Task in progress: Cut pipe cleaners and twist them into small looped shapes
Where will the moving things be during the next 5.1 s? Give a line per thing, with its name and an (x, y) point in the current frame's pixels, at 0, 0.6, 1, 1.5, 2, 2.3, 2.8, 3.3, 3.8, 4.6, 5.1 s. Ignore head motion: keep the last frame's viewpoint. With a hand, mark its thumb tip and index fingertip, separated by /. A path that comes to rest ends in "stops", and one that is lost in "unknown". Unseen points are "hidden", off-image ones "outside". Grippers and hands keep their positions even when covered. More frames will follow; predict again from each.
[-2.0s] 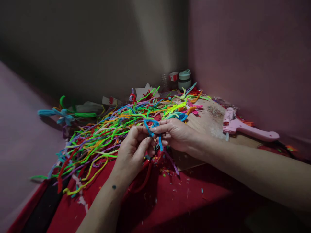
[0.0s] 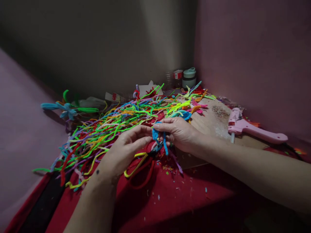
blue pipe cleaner: (158, 133) (159, 132) (155, 127) (157, 129) (150, 125) (151, 123) (152, 124) (151, 122) (151, 123) (157, 130) (156, 132)
left hand: (153, 141)/(155, 136) (157, 137)/(153, 140) (155, 133)/(152, 136) (157, 135)/(154, 139) (151, 133)/(148, 135) (154, 133)/(150, 135) (155, 133)/(152, 131) (153, 132)/(153, 127) (154, 133)/(154, 128) (157, 137)/(157, 140) (155, 137)/(153, 141)
right hand: (153, 127)/(157, 131) (153, 126)/(158, 131) (151, 134)/(157, 135) (159, 137)/(156, 138) (152, 135)/(156, 133) (154, 126)/(155, 127) (157, 131)/(154, 134) (153, 128)/(156, 139) (153, 128)/(156, 138) (152, 127)/(158, 132) (152, 131)/(156, 132)

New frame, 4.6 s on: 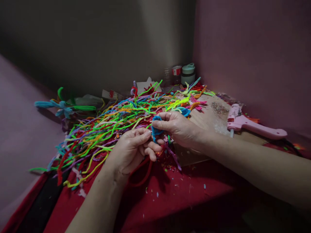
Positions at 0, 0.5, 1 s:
blue pipe cleaner: (155, 127) (154, 129) (151, 132)
left hand: (155, 135)/(156, 137) (154, 134)/(151, 138) (152, 131)/(151, 127)
right hand: (150, 124)/(156, 129) (150, 128)/(154, 129) (148, 142)/(151, 143)

